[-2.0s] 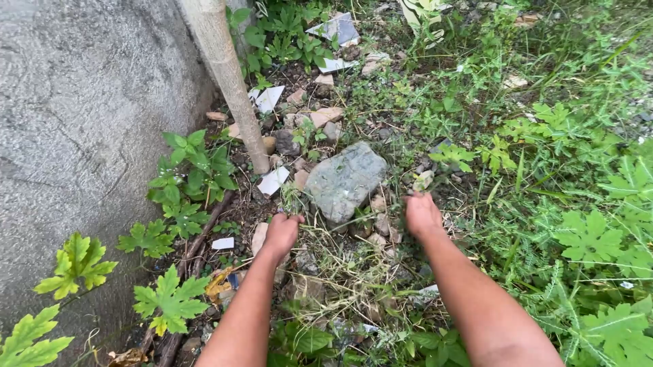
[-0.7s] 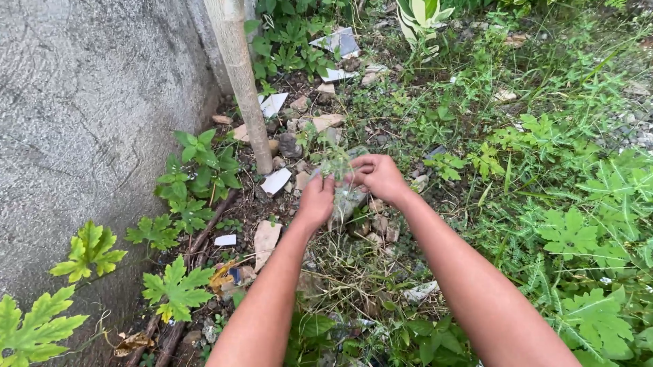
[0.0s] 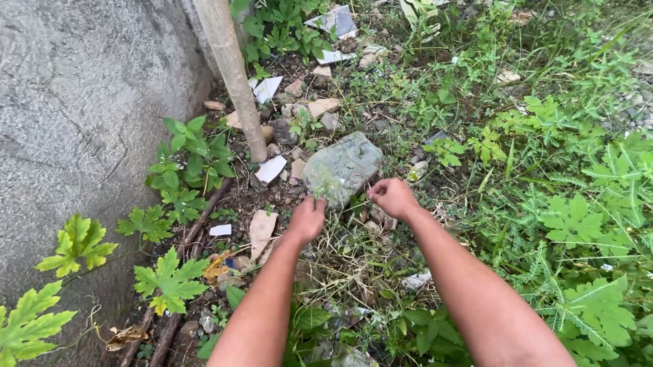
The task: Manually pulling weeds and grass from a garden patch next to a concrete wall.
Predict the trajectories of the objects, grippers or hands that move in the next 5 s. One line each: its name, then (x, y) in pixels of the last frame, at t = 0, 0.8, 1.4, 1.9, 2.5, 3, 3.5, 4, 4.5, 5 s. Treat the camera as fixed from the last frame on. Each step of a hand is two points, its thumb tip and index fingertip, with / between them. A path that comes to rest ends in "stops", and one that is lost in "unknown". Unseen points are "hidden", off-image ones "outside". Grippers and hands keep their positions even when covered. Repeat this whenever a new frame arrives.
bunch of weeds and grass: (323, 188) (364, 215) (339, 132) (335, 192) (342, 260) (358, 235) (309, 112) (349, 187) (376, 260) (368, 279)
left hand: (324, 199)/(317, 201) (359, 243)/(358, 244) (328, 128)/(354, 138) (333, 204)/(332, 203) (336, 283)/(331, 273) (354, 251)/(342, 259) (322, 104)/(331, 114) (364, 196)/(359, 192) (368, 279)/(367, 268) (359, 302)/(353, 290)
right hand: (368, 202)/(368, 200) (371, 246)/(378, 220) (339, 133)/(340, 124) (357, 198)/(360, 207) (356, 266)/(354, 261) (369, 253)/(369, 243) (319, 108)/(319, 117) (361, 195)/(356, 194) (377, 292)/(384, 277) (374, 305)/(380, 290)

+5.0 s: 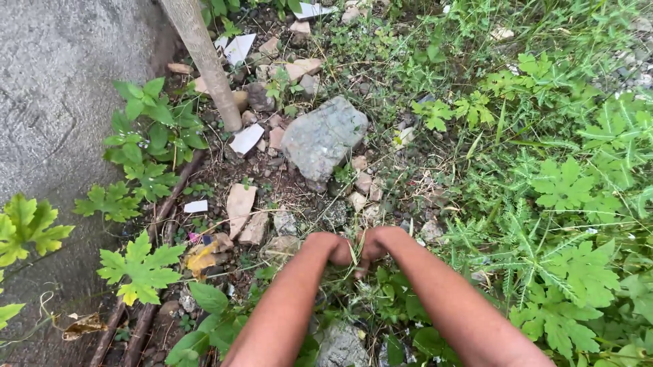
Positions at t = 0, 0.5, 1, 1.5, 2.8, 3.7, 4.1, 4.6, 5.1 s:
bunch of weeds and grass: (356, 251) (364, 161) (373, 114) (389, 152) (384, 101) (362, 14) (320, 103) (296, 67) (286, 72)
left hand: (347, 274)/(341, 262) (367, 175)/(367, 181) (382, 131)/(372, 120) (398, 169)/(379, 155) (391, 121)/(382, 103) unknown
right hand: (362, 276)/(368, 261) (384, 188)/(381, 177) (393, 125)/(367, 104) (393, 167)/(391, 156) (392, 124)/(389, 128) (387, 4)/(404, 6) (341, 122)/(344, 91) (338, 143)/(321, 96) (323, 165)/(333, 180)

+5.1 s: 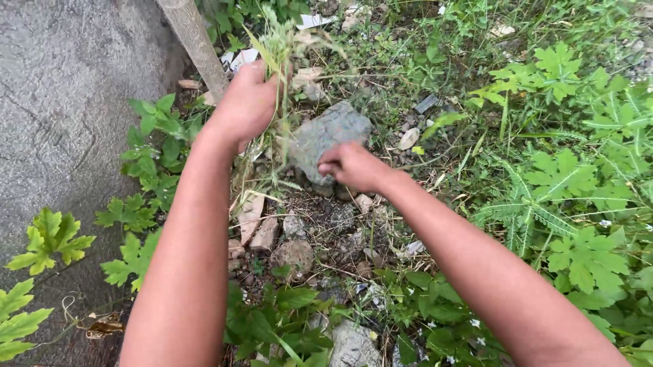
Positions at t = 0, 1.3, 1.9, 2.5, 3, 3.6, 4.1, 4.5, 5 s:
bunch of weeds and grass: (278, 82) (372, 175) (364, 172) (388, 194) (384, 225) (375, 165) (330, 121) (395, 175) (413, 194)
left hand: (281, 80)/(282, 91) (364, 180)/(367, 188) (366, 173)/(362, 174) (388, 206)/(379, 199) (374, 227)/(374, 227) (380, 176)/(378, 181) (343, 121)/(347, 138) (403, 192)/(396, 186) (406, 205)/(404, 200)
right hand: (322, 169)/(332, 184) (392, 134)/(400, 121) (405, 213)/(404, 189) (395, 216)/(395, 215) (398, 236)/(395, 239) (429, 184)/(428, 197) (454, 164)/(445, 171) (426, 175)/(430, 168) (433, 188)/(425, 174)

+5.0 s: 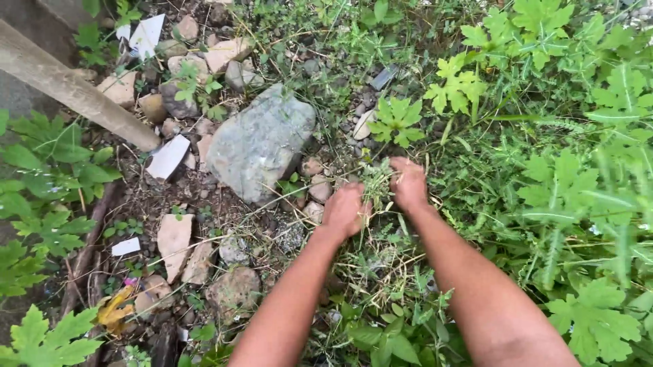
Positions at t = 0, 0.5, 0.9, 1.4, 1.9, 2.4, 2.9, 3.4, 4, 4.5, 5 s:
bunch of weeds and grass: (374, 191) (358, 199) (377, 174) (365, 172) (369, 175) (353, 178) (355, 192) (344, 186) (369, 179) (350, 190) (295, 168)
left hand: (367, 205)/(364, 198) (344, 218)/(347, 207) (369, 193)/(366, 183) (361, 185)/(357, 180) (362, 189)/(357, 184) (351, 198)/(346, 191) (351, 205)/(345, 193) (340, 209)/(336, 204) (369, 199)/(359, 185) (351, 212)/(342, 201) (306, 158)/(316, 171)
right hand: (397, 180)/(387, 164) (385, 202)/(388, 206) (392, 167)/(393, 159) (391, 174)/(401, 174) (382, 182)/(390, 185) (387, 198)/(405, 213) (397, 242)/(401, 239) (380, 200)/(394, 202) (398, 182)/(406, 179) (352, 221)/(356, 231) (309, 174)/(305, 187)

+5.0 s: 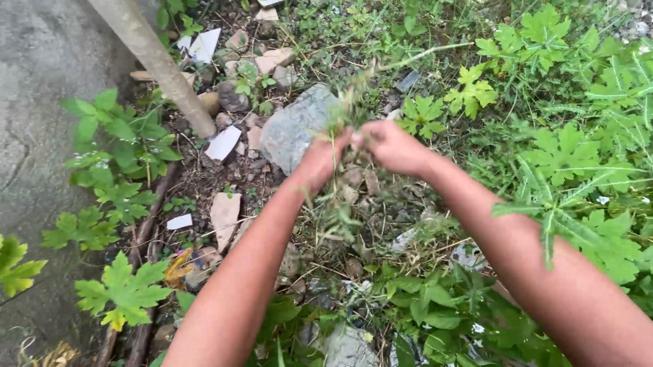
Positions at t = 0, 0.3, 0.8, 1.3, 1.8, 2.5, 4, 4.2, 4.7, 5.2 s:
bunch of weeds and grass: (344, 143) (329, 132) (355, 209) (357, 224) (353, 188) (335, 219) (344, 116) (304, 132) (303, 192) (320, 220)
left hand: (354, 134)/(359, 148) (351, 128)/(353, 133) (354, 230)/(347, 220) (351, 244)/(349, 242) (361, 200)/(347, 211) (332, 244)/(324, 239) (349, 127)/(352, 129) (317, 156)/(314, 162) (299, 209)/(295, 210) (309, 239)/(302, 237)
right hand: (357, 146)/(351, 159) (334, 127)/(330, 141) (364, 229)/(369, 226) (365, 240)/(373, 235) (357, 214)/(363, 220) (350, 238)/(356, 242) (349, 105)/(364, 129) (342, 130)/(358, 151) (364, 199)/(368, 201) (358, 230)/(363, 230)

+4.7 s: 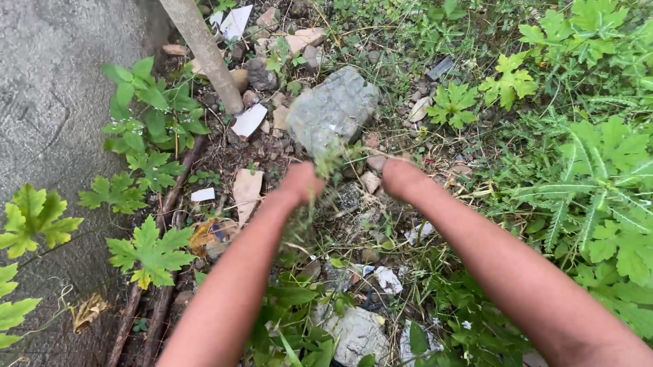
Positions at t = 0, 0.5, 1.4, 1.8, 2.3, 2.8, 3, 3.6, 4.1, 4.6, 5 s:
bunch of weeds and grass: (326, 173) (340, 204) (310, 107) (334, 161) (442, 276) outside outside hidden hidden outside outside
left hand: (322, 190)/(317, 191) (329, 221)/(322, 219) (332, 118)/(332, 130) (356, 146)/(339, 172) (571, 136)/(426, 242) unknown
right hand: (387, 185)/(392, 187) (378, 217)/(382, 217) (318, 106)/(315, 120) (373, 100)/(355, 135) (547, 228)/(468, 232) unknown

